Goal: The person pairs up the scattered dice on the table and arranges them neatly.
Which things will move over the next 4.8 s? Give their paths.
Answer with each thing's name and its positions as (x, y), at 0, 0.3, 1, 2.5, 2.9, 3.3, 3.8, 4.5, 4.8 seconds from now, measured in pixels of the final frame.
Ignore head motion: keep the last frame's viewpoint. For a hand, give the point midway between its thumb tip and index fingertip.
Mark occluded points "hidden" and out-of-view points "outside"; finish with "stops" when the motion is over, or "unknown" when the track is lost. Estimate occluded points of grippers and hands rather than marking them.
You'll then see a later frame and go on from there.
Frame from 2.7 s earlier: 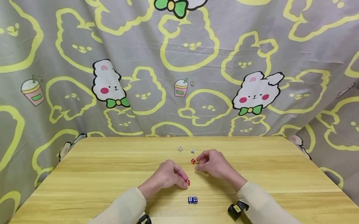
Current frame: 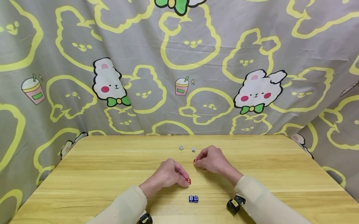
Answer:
red die: (195, 161) (195, 165) (195, 176) (193, 179) stops
right hand: (196, 165) (196, 169) (197, 180) (194, 183) (194, 184) stops

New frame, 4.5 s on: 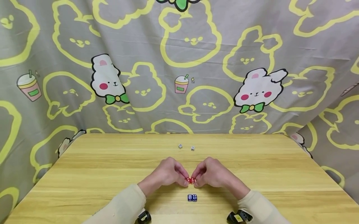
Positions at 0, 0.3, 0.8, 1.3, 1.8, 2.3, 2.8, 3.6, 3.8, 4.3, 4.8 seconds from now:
left hand: (189, 184) (188, 182) (185, 171) (181, 156) (181, 150) (178, 146) (177, 147) (178, 148) stops

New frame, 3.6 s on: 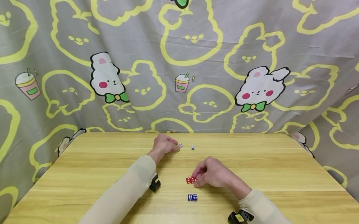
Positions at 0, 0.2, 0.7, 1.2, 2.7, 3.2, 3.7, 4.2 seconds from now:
white die: (181, 146) (181, 146) (181, 145) (181, 145) (180, 147) (181, 151) (184, 160) (186, 165)
left hand: (178, 148) (179, 148) (179, 148) (181, 148) (180, 150) (182, 154) (185, 163) (187, 168)

